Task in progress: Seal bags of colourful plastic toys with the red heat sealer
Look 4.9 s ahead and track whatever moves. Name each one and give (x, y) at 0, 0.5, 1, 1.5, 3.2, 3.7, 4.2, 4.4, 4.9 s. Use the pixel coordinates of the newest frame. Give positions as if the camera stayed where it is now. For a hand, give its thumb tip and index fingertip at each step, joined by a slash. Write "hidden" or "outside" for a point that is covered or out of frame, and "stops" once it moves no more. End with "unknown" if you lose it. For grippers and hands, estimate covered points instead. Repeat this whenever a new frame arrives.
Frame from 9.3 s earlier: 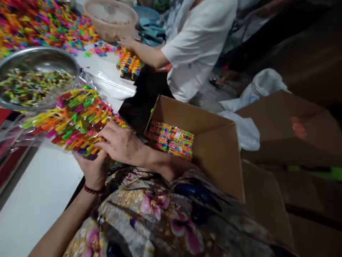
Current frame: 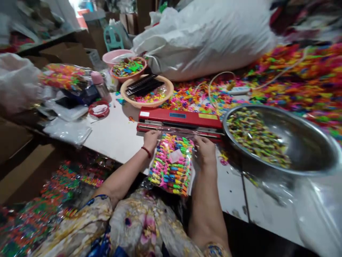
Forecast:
clear bag of colourful plastic toys: (172, 163) (175, 162) (176, 161) (175, 162) hidden hidden hidden hidden (222, 193)
clear bag of colourful plastic toys: hidden hidden hidden hidden (58, 223) (49, 216) (30, 204) (20, 192) (143, 175)
left hand: (161, 133)/(160, 135) (159, 128)/(158, 130) (158, 125)/(160, 125) (162, 125)/(162, 127) unknown

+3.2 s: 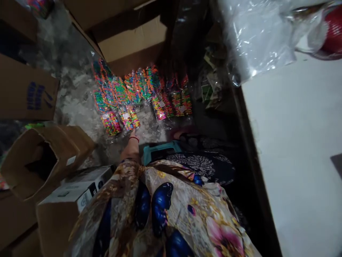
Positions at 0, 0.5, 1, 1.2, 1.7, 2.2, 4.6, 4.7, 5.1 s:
clear bag of colourful plastic toys: (129, 118) (139, 120) (173, 129) hidden hidden outside outside outside outside

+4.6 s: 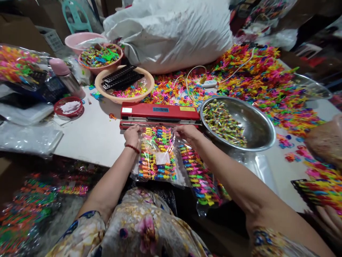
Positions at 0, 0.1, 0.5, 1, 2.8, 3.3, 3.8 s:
left hand: (140, 124)/(138, 126) (140, 123)/(137, 124) (142, 128)/(136, 128) (144, 129)/(139, 131) (146, 128)/(145, 130) (150, 135)/(147, 140) (138, 149)/(135, 152)
right hand: (173, 130)/(175, 130) (172, 128)/(175, 129) (170, 121)/(171, 121) (157, 121)/(160, 122) (157, 125)/(159, 126) (156, 125)/(158, 126) (154, 136)/(158, 135)

